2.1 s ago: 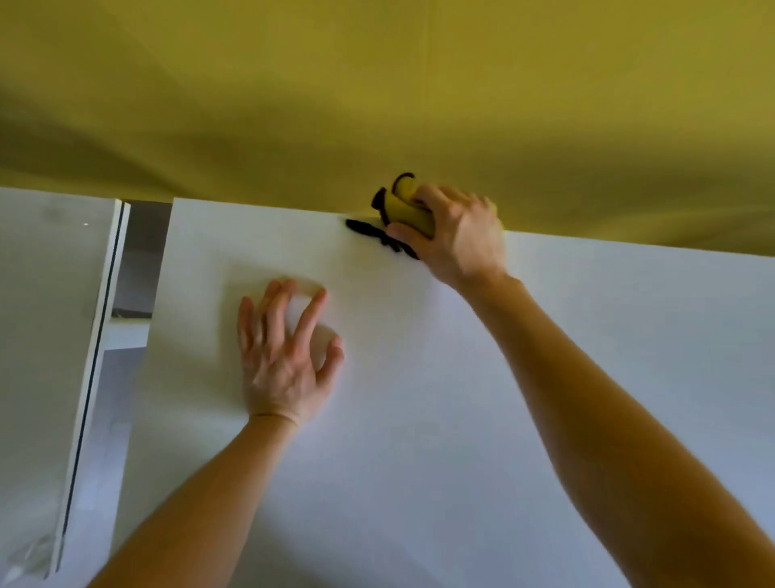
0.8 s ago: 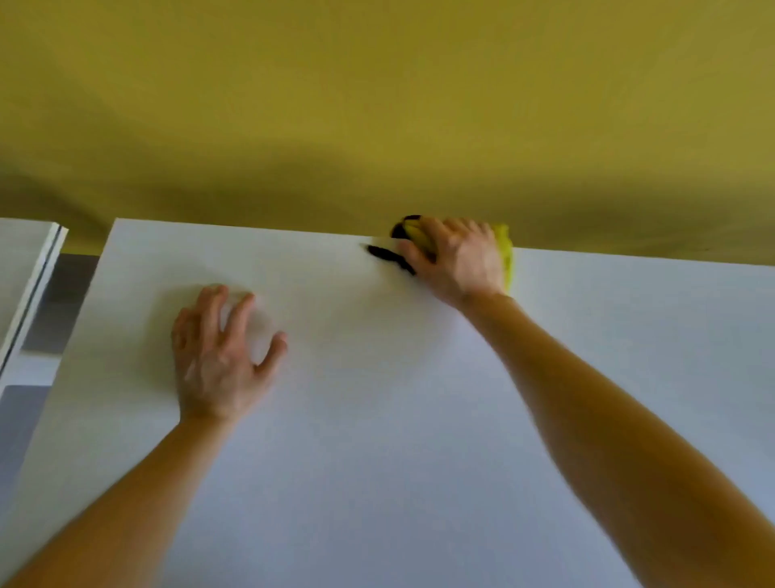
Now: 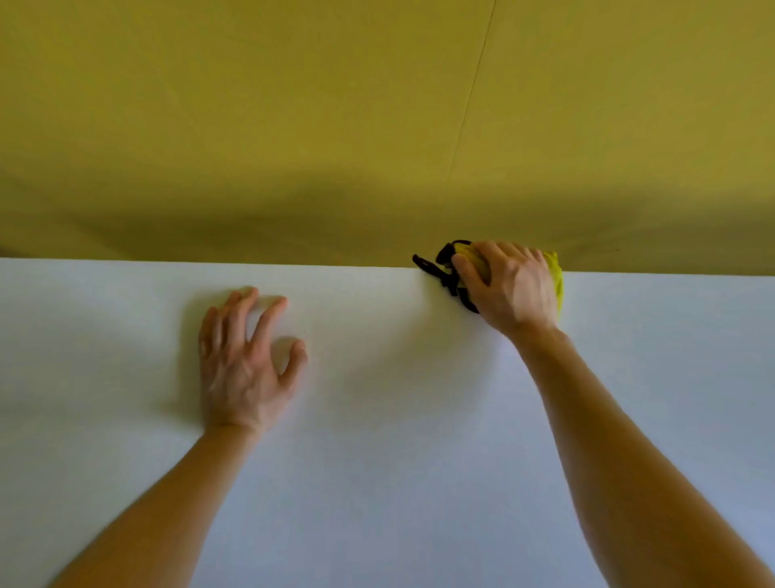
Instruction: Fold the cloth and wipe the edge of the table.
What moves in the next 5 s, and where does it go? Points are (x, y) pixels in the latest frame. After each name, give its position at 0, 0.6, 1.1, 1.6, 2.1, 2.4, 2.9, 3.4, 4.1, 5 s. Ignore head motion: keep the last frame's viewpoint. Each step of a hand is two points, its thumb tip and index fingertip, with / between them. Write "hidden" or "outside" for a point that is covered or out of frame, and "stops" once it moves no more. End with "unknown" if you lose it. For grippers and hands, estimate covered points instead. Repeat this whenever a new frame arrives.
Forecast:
yellow cloth with black trim: (503, 276) (482, 277) (441, 276) (388, 273) (379, 274) (590, 284) (663, 279) (570, 274) (667, 277) (561, 278)
left hand: (294, 337)/(278, 297) (295, 338)/(278, 296) (294, 336)/(274, 296) (294, 337)/(273, 299) (310, 336)/(296, 299) (371, 361)/(369, 334) (508, 372)/(491, 341) stops
right hand: (461, 256)/(476, 260) (440, 255)/(465, 260) (392, 259)/(419, 264) (342, 268)/(371, 267) (317, 264)/(346, 268) (552, 255)/(573, 269) (631, 258)/(650, 268) (535, 265)/(552, 268) (634, 253)/(654, 269) (522, 260)/(534, 268)

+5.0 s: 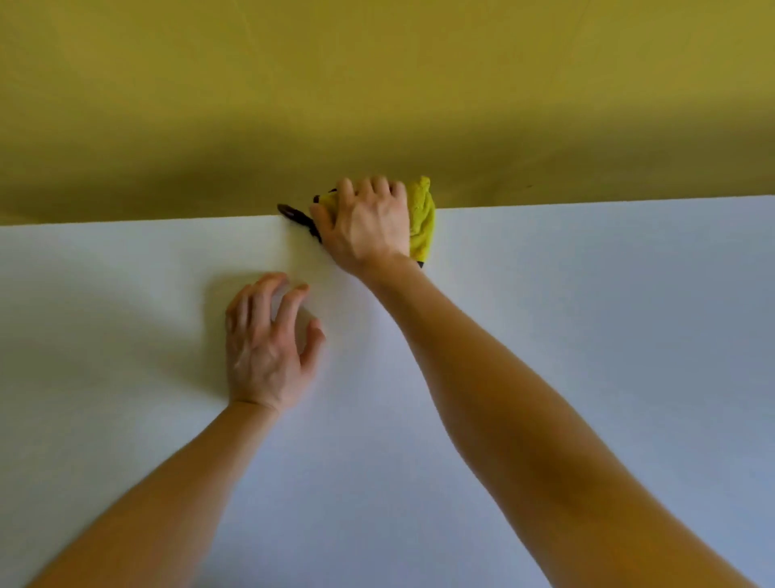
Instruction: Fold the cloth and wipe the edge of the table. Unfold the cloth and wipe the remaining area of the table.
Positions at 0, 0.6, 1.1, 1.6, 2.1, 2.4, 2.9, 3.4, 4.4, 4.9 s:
yellow cloth with black trim: (381, 221) (534, 215) (625, 209) (734, 205) (770, 201) (672, 204) (677, 207) outside outside outside
left hand: (309, 317)/(297, 287) (488, 291)/(459, 254) (482, 292)/(456, 253) (480, 294)/(460, 252) (626, 278)/(621, 252) (630, 277)/(635, 243) (630, 277)/(638, 243) (637, 278)/(642, 247) outside unknown
right hand: (328, 204)/(356, 212) (487, 193)/(508, 206) (570, 182)/(590, 201) (692, 180)/(708, 197) (748, 182)/(757, 190) (626, 202)/(635, 203) (635, 203)/(641, 200) (748, 199)/(762, 190) outside outside

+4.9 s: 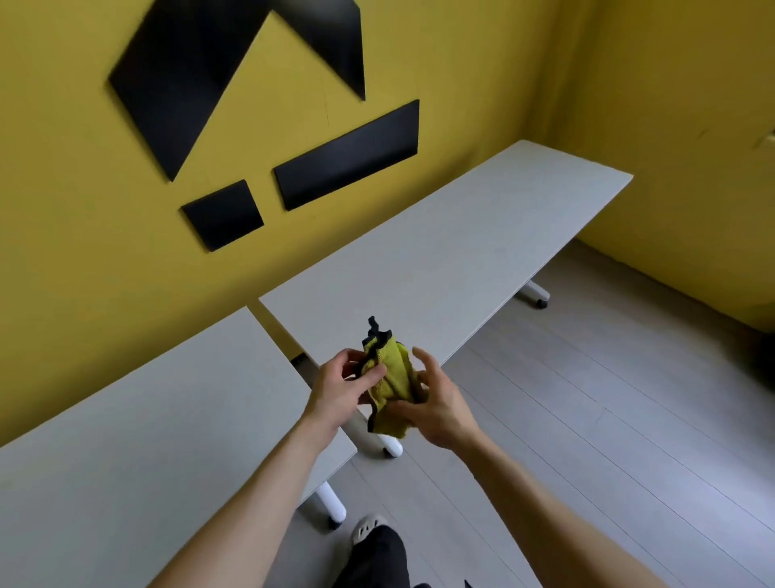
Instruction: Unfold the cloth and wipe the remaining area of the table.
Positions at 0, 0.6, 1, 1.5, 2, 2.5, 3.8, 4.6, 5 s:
yellow cloth with black trim: (391, 382) (394, 339) (364, 292) (385, 261) (400, 257) (411, 246) (389, 292) (399, 340) (400, 343)
left hand: (386, 366)/(375, 363) (375, 345)/(373, 296) (376, 288)/(360, 284) (371, 242)/(378, 264) (337, 261)/(340, 254) (353, 210)/(354, 217) (379, 281)/(392, 266) (343, 313)/(346, 291) (335, 366)/(310, 306)
right hand: (385, 403)/(408, 348) (388, 322)/(382, 315) (388, 267)/(410, 284) (411, 249)/(405, 252) (457, 245)/(451, 241) (460, 230)/(470, 241) (421, 298)/(409, 265) (445, 339)/(455, 328) (366, 340)/(388, 317)

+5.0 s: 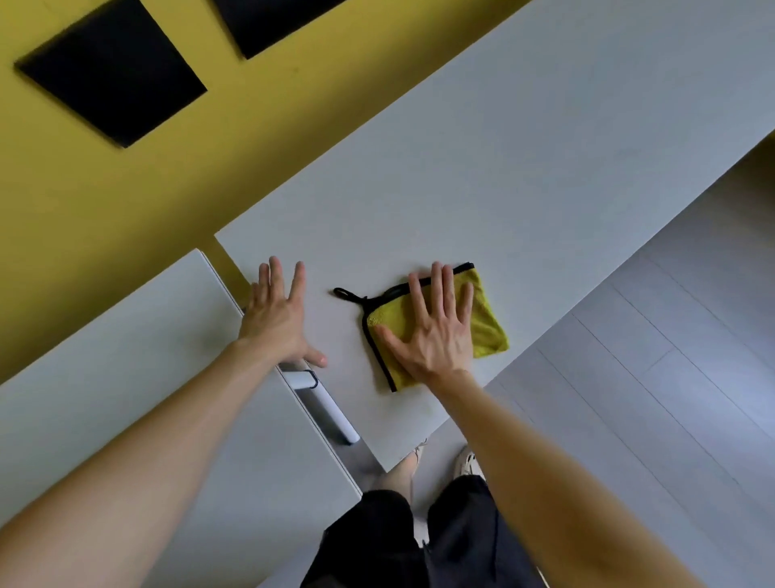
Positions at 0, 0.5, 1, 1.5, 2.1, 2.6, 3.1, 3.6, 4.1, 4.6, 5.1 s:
yellow cloth with black trim: (434, 327) (404, 313) (490, 263) (516, 297) (520, 326) (500, 342) (398, 398) (361, 324) (330, 256) (340, 207) (272, 238)
left hand: (332, 361)/(291, 259) (327, 344)/(274, 252) (326, 344)/(275, 250) (333, 353)/(306, 274) (348, 390)/(312, 280) (348, 390)/(316, 281) (293, 324)/(256, 232) (296, 325)/(258, 232) (296, 323)/(260, 235) (295, 322)/(255, 232) (292, 314)/(196, 273)
right hand: (380, 324)/(418, 277) (361, 310)/(410, 261) (452, 264)/(463, 220) (479, 305)/(485, 254) (477, 322)/(492, 278) (463, 337)/(482, 293) (355, 406)/(380, 354) (333, 335)/(342, 285) (298, 268)/(306, 222) (302, 213)/(309, 175) (237, 260)/(228, 224)

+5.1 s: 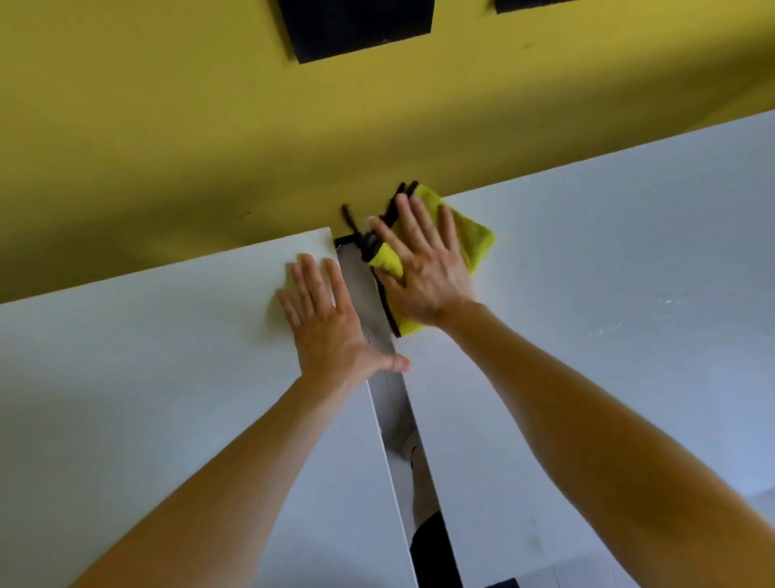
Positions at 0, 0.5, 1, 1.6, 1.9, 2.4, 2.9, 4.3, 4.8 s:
yellow cloth with black trim: (426, 255) (410, 242) (414, 252) (410, 258) (471, 454) (454, 382) (555, 399) (513, 230) (574, 226)
left hand: (421, 362)/(323, 259) (421, 360)/(322, 255) (347, 390)/(329, 263) (344, 388)/(330, 265) (344, 390)/(328, 264) (350, 365)/(329, 269) (457, 362)/(455, 226) (458, 352)/(424, 228) (455, 347)/(423, 221)
right hand: (376, 264)/(380, 214) (360, 249)/(364, 203) (363, 257)/(376, 207) (361, 264)/(376, 211) (419, 474)/(427, 410) (405, 391)/(414, 334) (506, 389)/(527, 339) (470, 236)/(471, 190) (523, 227)/(536, 183)

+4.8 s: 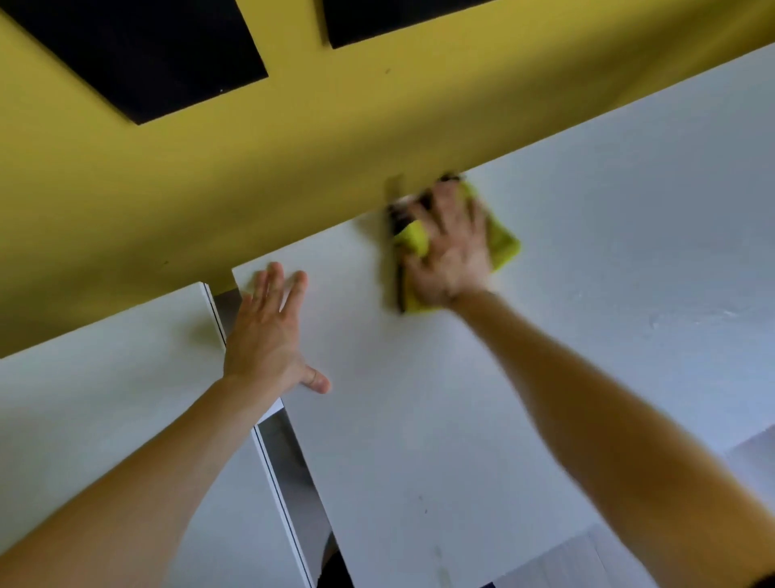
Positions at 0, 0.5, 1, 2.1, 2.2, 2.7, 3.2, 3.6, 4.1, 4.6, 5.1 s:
yellow cloth with black trim: (453, 245) (481, 277) (594, 291) (641, 355) (560, 384) (669, 404) (679, 411) (598, 457) (674, 388) (758, 327) (763, 280)
left hand: (344, 388)/(295, 263) (341, 390)/(295, 264) (414, 446)/(398, 318) (412, 443)/(397, 314) (412, 443)/(397, 314) (409, 442)/(391, 326) (520, 508)/(469, 415) (540, 512)/(492, 419) (576, 377)/(563, 261) (570, 349)/(578, 229) (573, 347)/(583, 227)
right hand: (402, 253)/(410, 206) (436, 280)/(457, 238) (545, 284)/(572, 256) (591, 336)/(625, 306) (506, 376)/(539, 330) (624, 389)/(645, 348) (643, 419)/(638, 365) (560, 480)/(547, 420) (626, 389)/(640, 336) (708, 312)/(743, 276) (720, 268)/(745, 234)

